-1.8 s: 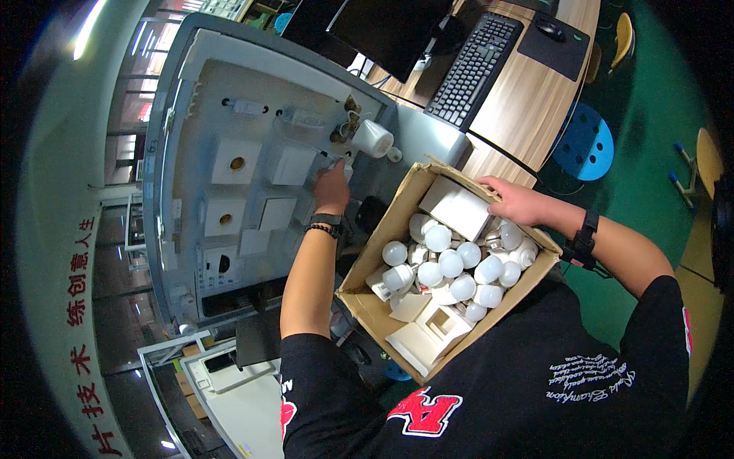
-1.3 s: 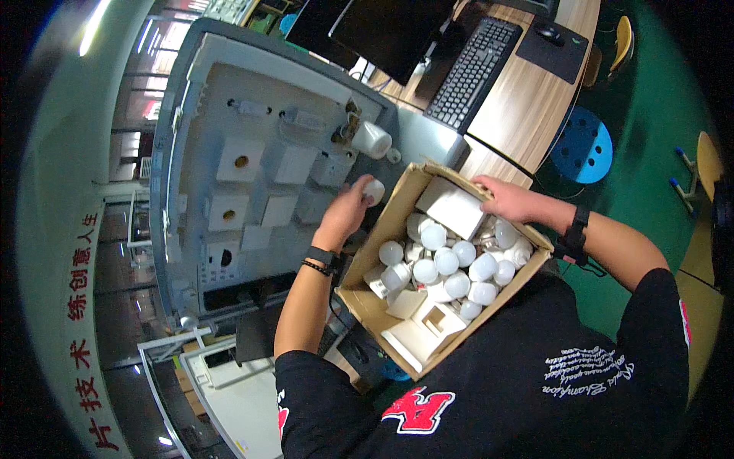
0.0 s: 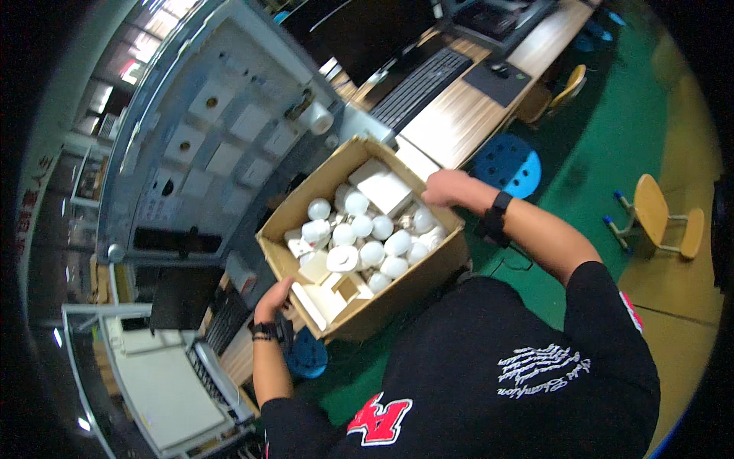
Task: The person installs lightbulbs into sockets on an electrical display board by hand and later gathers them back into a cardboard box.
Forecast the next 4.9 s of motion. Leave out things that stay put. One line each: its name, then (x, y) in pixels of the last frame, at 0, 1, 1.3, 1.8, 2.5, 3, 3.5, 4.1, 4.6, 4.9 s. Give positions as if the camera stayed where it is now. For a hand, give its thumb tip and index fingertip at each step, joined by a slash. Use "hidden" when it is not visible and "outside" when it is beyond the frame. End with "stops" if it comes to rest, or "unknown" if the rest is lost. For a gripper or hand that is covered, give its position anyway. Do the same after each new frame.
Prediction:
open cardboard box of bulbs: (360, 241) (558, 284) (628, 254) (672, 195) (675, 119) (663, 70) (632, 22) outside outside outside
left hand: (293, 277)/(299, 292) (503, 306)/(484, 313) (599, 260)/(581, 267) (656, 163)/(648, 168) (663, 89)/(657, 90) (651, 51)/(647, 53) (621, 14)/(619, 18) (609, 2)/(611, 9) unknown
right hand: (427, 196)/(438, 196) (601, 287)/(601, 292) (650, 280)/(647, 285) (683, 241)/(679, 252) (690, 164)/(689, 174) (684, 101)/(684, 107) (652, 38)/(655, 43) outside/(617, 3) outside outside

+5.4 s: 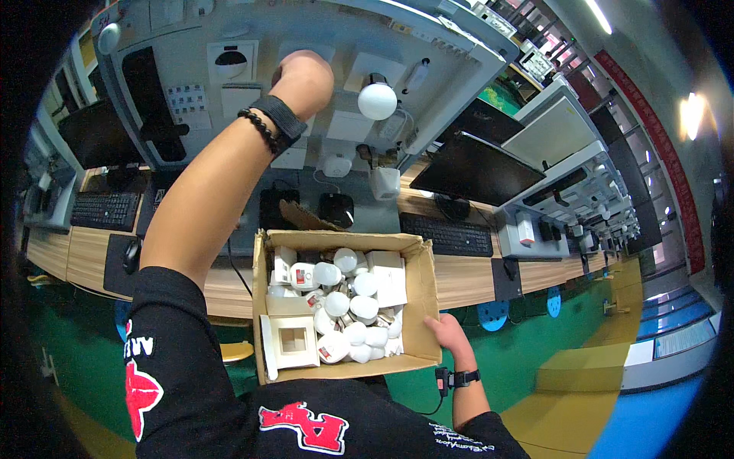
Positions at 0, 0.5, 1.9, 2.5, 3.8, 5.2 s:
small white lightbulb: (281, 78) (299, 80) hidden (297, 95) hidden (300, 99)
left hand: (304, 98)/(302, 90) (319, 62)/(318, 68) (311, 95)/(305, 92) (312, 74)/(315, 80) (313, 104)/(311, 97) (314, 84)/(312, 90)

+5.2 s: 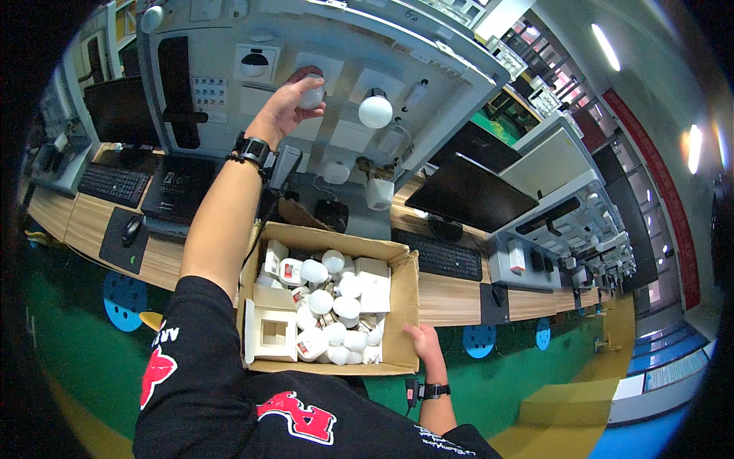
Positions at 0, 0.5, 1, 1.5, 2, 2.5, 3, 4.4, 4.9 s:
open cardboard box of bulbs: (330, 303) (329, 298) (331, 300) (332, 299) (332, 303) (336, 302) (331, 301) (302, 300) (315, 286)
small white lightbulb: (310, 93) (307, 90) (312, 88) (317, 87) (324, 166) (329, 280) (323, 291) hidden hidden
left hand: (321, 77)/(319, 84) (320, 75)/(320, 79) (320, 93)/(320, 87) (332, 77)/(330, 69) (336, 158)/(340, 152) (332, 290)/(341, 281) (323, 285)/(333, 277) (251, 266)/(254, 262) (257, 330)/(287, 315)
right hand: (407, 327)/(405, 331) (407, 325)/(402, 327) (406, 325)/(403, 330) (409, 324)/(406, 329) (406, 324)/(403, 328) (410, 322)/(406, 327) (406, 322)/(405, 328) (338, 89)/(338, 98) (359, 120)/(364, 111)

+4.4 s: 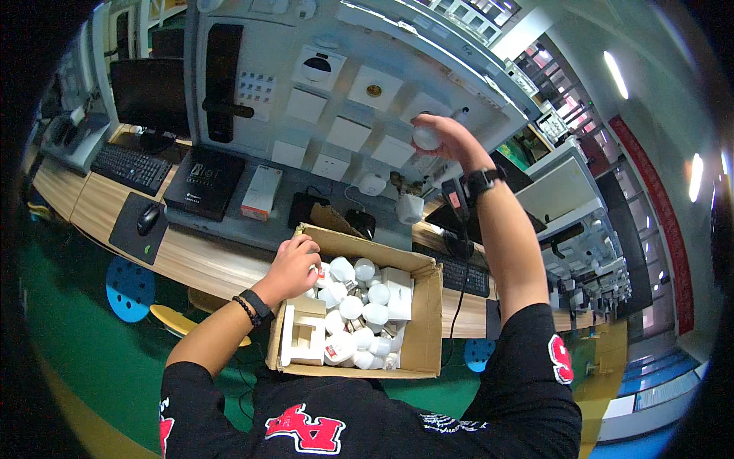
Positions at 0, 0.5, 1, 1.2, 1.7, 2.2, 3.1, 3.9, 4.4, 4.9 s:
open cardboard box of bulbs: (357, 305) (382, 291) (382, 291) (382, 291) (386, 295) (379, 300) (320, 336) (332, 333) (333, 329) (338, 321)
large white lightbulb: (427, 135) (425, 133) (424, 132) (426, 129) (435, 128) (425, 130) (414, 151) (391, 240) (377, 288) (379, 294)
left hand: (313, 271)/(315, 267) (406, 323)/(442, 305) (494, 364)/(514, 347) (460, 336)/(494, 325) (332, 246)/(337, 227) (322, 249)/(322, 241) (288, 287)/(288, 284) (296, 281)/(296, 279) (300, 278)/(299, 273) (301, 276)/(300, 270)
right hand: (418, 115)/(412, 123) (422, 144)/(426, 136) (430, 114)/(420, 116) (423, 113)/(420, 116) (456, 140)/(462, 122) (432, 115)/(425, 114) (405, 148)/(400, 151) (395, 170)/(403, 167) (346, 307)/(354, 292) (355, 279)/(357, 269)

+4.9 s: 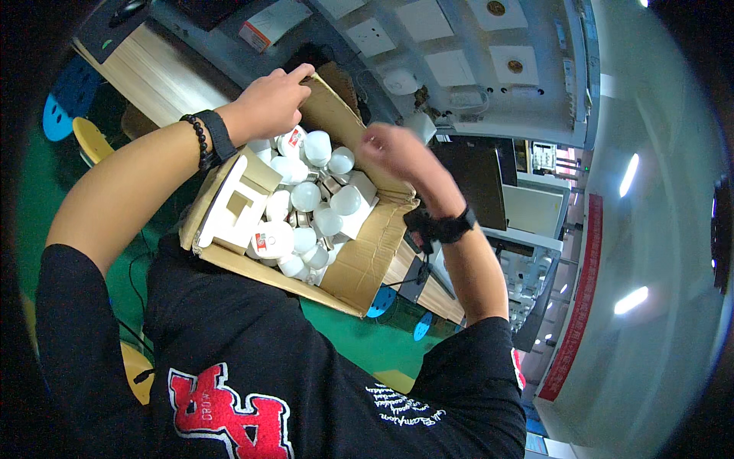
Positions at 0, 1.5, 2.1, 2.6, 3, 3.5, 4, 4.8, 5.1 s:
open cardboard box of bulbs: (303, 197) (295, 200) (334, 205) (340, 208) (340, 199) (368, 220) (375, 314) hidden hidden
white smart plug: (400, 81) (345, 178) (387, 230) stops
left hand: (291, 107)/(295, 99) (300, 106)/(299, 105) (331, 105)/(329, 102) (338, 104)/(348, 96) (332, 95)/(316, 107) (300, 162)/(289, 178) unknown
right hand: (364, 151)/(369, 142) (349, 187)/(349, 162) (480, 242)/(478, 217) (465, 259)/(457, 245) (397, 252)/(395, 241) (421, 281)/(398, 268) (407, 345)/(391, 334) unknown

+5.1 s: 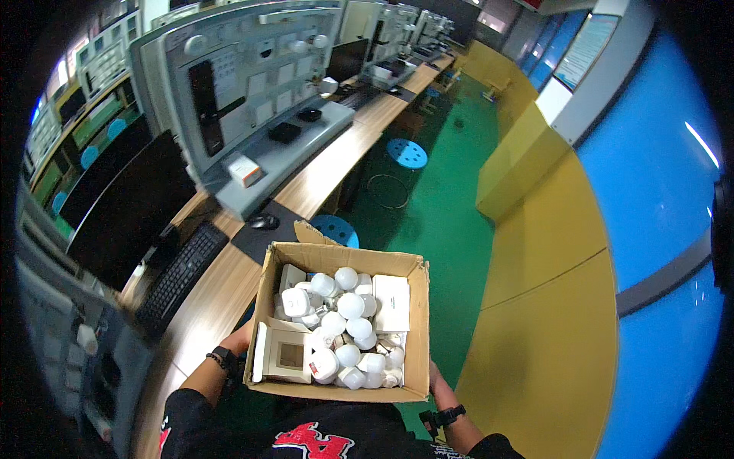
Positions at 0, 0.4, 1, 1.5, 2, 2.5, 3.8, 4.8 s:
open cardboard box of bulbs: hidden hidden (456, 192) (436, 141) (419, 114) (400, 107) (393, 89) (388, 97)

